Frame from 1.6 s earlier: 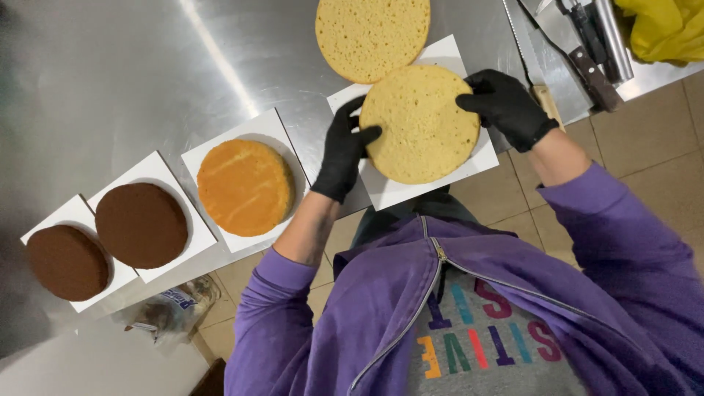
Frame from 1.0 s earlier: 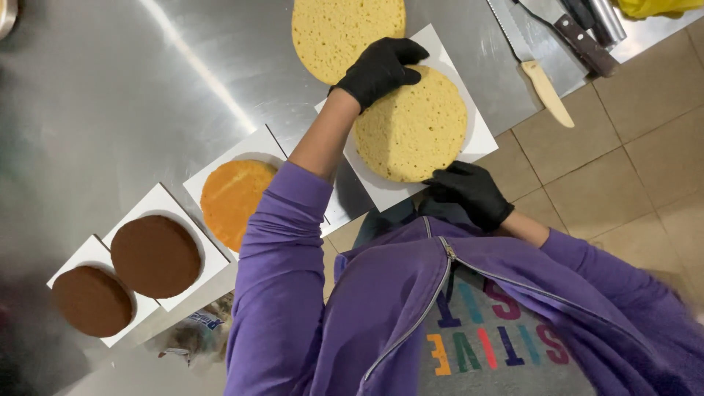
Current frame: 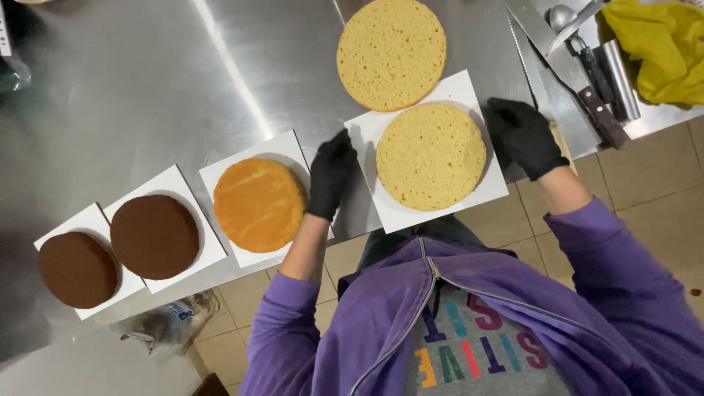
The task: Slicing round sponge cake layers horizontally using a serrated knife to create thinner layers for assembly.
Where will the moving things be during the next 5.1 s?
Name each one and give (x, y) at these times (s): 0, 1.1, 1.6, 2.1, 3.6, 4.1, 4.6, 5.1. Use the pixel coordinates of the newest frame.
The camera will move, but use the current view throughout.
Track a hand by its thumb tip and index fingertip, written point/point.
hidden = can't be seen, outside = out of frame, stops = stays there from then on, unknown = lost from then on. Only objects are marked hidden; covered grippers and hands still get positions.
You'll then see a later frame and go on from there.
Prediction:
white square cake board: (427, 152) (410, 184) stops
golden-crusted sponge cake top: (259, 205) (259, 205) (259, 205) (265, 203) (284, 215) stops
white square cake board: (262, 198) (262, 198) (262, 198) (267, 201) (289, 198) stops
serrated knife with cream handle: (536, 101) (536, 101) (536, 104) hidden (341, 231) (333, 227) (330, 229) (322, 213)
left hand: (355, 154)/(349, 134) (347, 214)/(341, 191) (216, 235)/(205, 224) (210, 192)/(197, 171) (297, 247)/(309, 209) stops
right hand: (489, 121)/(491, 106) (585, 129)/(591, 120) (548, 164)/(565, 124) unknown

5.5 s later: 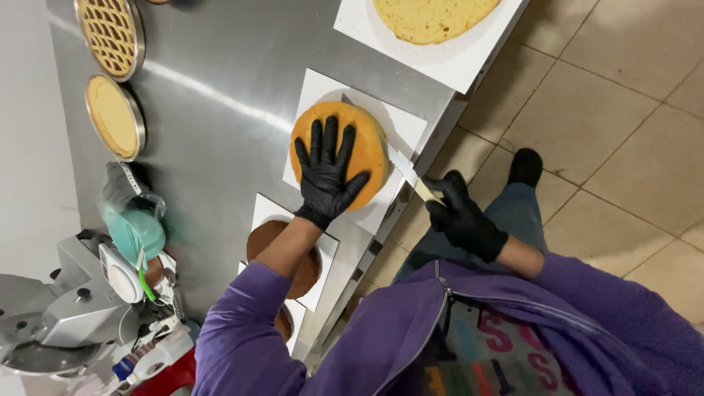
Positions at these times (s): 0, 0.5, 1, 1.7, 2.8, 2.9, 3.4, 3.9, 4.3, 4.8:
golden-crusted sponge cake top: (339, 155) (344, 158) (345, 162) (353, 166) (355, 172) (353, 171) (347, 169) (348, 167) (349, 170) (337, 172)
white square cake board: (352, 151) (353, 153) (353, 149) (366, 161) (366, 161) (365, 162) (357, 165) (357, 159) (360, 154) (351, 162)
serrated knife with cream handle: (398, 162) (401, 174) (401, 151) (407, 165) (406, 163) (401, 160) (393, 170) (419, 180) (403, 178) (386, 167)
left hand: (371, 176)/(352, 130) (374, 160)/(342, 124) (365, 183)/(353, 135) (378, 166)/(339, 136) (380, 176)/(345, 138) (377, 172)/(338, 139) (366, 174)/(324, 147) (368, 180)/(342, 132) (366, 167)/(325, 136) (350, 184)/(313, 152)
right hand: (429, 209)/(424, 183) (430, 218)/(426, 193) (437, 184)/(425, 164) (438, 208)/(433, 182) (439, 206)/(433, 182) (432, 202)/(428, 177) (421, 199)/(412, 176) (460, 218)/(448, 194) (435, 217)/(427, 193) (417, 196)/(408, 171)

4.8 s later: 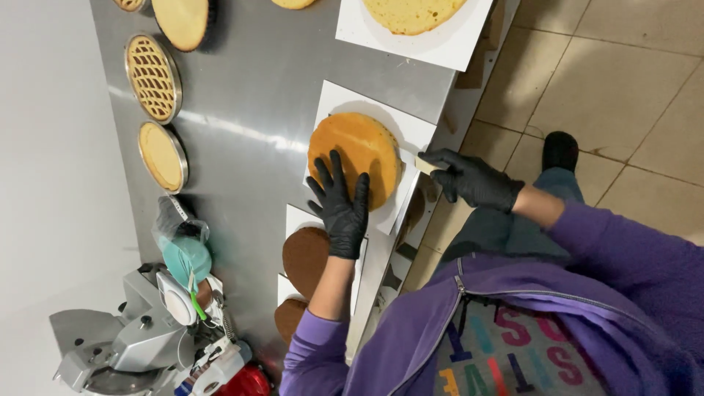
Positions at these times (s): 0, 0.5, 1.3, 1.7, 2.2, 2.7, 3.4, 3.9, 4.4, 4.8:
golden-crusted sponge cake top: (353, 162) (354, 160) (349, 148) (350, 155) (350, 153) (352, 156) (353, 161) (344, 160) stops
white square cake board: (366, 154) (364, 154) (357, 139) (358, 145) (360, 139) (362, 142) (357, 149) (346, 155) stops
serrated knife with cream handle: (401, 154) (423, 163) (398, 161) (397, 170) (396, 181) (391, 195) (375, 210) (345, 215) outside outside
left hand: (368, 174)/(330, 150) (377, 168)/(343, 132) (366, 149)/(328, 133) (330, 167)/(304, 159) (329, 165)/(305, 160) (331, 167)/(306, 160) (321, 180)/(301, 167) (243, 248)/(247, 214) (323, 234)/(327, 215) (360, 238)/(353, 228)
right hand: (436, 177)/(423, 155) (469, 192)/(456, 171) (428, 187)/(419, 168) (418, 197)/(411, 173) (419, 207)/(414, 190) (413, 218)/(407, 199) (403, 237)/(397, 216) (409, 235)/(394, 217) outside outside

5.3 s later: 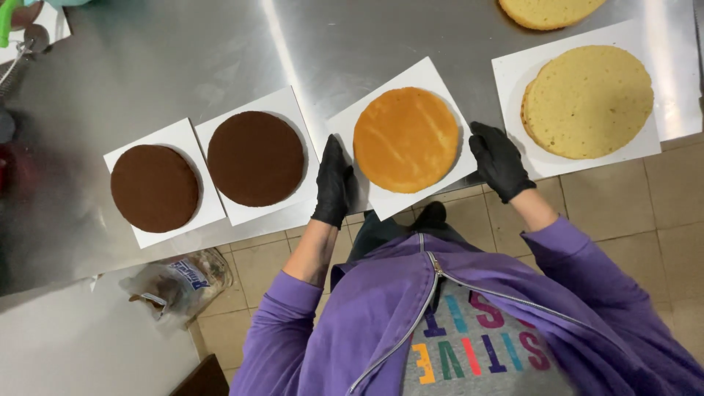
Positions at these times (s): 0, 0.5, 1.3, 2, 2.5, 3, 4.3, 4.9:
golden-crusted sponge cake top: (406, 140) (414, 134) (413, 132) (414, 141) (414, 138) (415, 135) (415, 136) (426, 94)
left hand: (337, 145)/(340, 137) (340, 123)/(348, 117) (359, 158)/(362, 145) (422, 76)/(420, 81) (344, 135)/(348, 119) (360, 158)/(359, 138) (377, 166)/(363, 121) (401, 117)/(414, 79)
right hand: (475, 140)/(475, 124) (479, 151)/(481, 136) (454, 96)/(453, 85) (432, 208)/(423, 189) (475, 174)/(469, 159) (470, 145)/(467, 126) (474, 147)/(473, 125) (499, 147)/(492, 133)

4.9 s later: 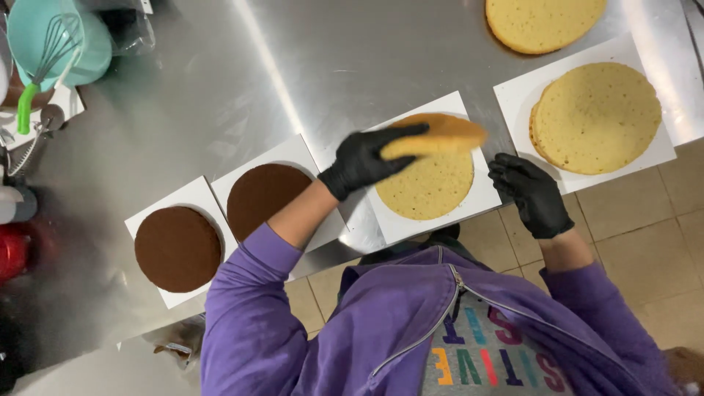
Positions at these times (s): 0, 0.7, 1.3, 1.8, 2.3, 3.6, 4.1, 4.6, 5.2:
golden-crusted sponge cake top: (433, 134) (386, 56) (387, 62) stops
pale sponge cake bottom layer: (425, 180) (425, 180) (424, 165) (420, 178) stops
white square cake board: (427, 169) (427, 169) (427, 165) (404, 196) stops
serrated knife with cream handle: (699, 33) (699, 33) (699, 33) hidden hidden (373, 239) (355, 244) (351, 238) (348, 242)
larger chocolate sponge cake: (267, 201) (267, 201) (267, 201) (267, 201) (279, 199) (306, 215) stops
white square cake board: (277, 198) (277, 198) (277, 198) (277, 198) (283, 196) (315, 217) stops
left hand: (413, 161)/(420, 124) (346, 62)/(322, 44) (357, 196)/(359, 183) (369, 220)/(364, 205) (219, 190)/(207, 178) (294, 198)/(284, 165) (311, 244)/(326, 205) stops
right hand: (510, 173)/(500, 159) (520, 200)/(512, 186) (501, 196)/(500, 174) unknown

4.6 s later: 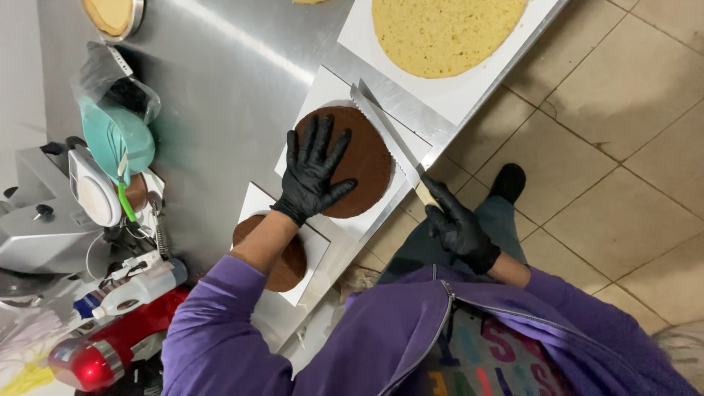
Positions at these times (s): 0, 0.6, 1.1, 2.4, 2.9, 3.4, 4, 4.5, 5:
serrated knife with cream handle: (398, 154) (399, 158) (399, 182) (402, 194) (402, 176) (405, 198) (399, 168) (398, 185) (393, 174)
larger chocolate sponge cake: (342, 162) (341, 159) (337, 162) (347, 173) (344, 171) (351, 174) (347, 160) (348, 171) (340, 162)
white square cake board: (350, 153) (348, 155) (343, 166) (356, 179) (351, 178) (360, 174) (359, 167) (357, 172) (351, 158)
left hand: (355, 184)/(346, 134) (354, 182)/(348, 134) (355, 176)/(334, 134) (361, 187)/(328, 153) (355, 197)/(341, 148) (368, 184)/(332, 145) (358, 179)/(334, 132) (358, 181)/(320, 148) (344, 184)/(305, 158)
right hand: (428, 212)/(427, 181) (427, 218)/(425, 187) (421, 235)/(419, 208) (417, 244)/(418, 222) (429, 222)/(421, 194) (420, 244)/(419, 215) (420, 212)/(414, 183) (413, 234)/(412, 205) (415, 221)/(410, 192)

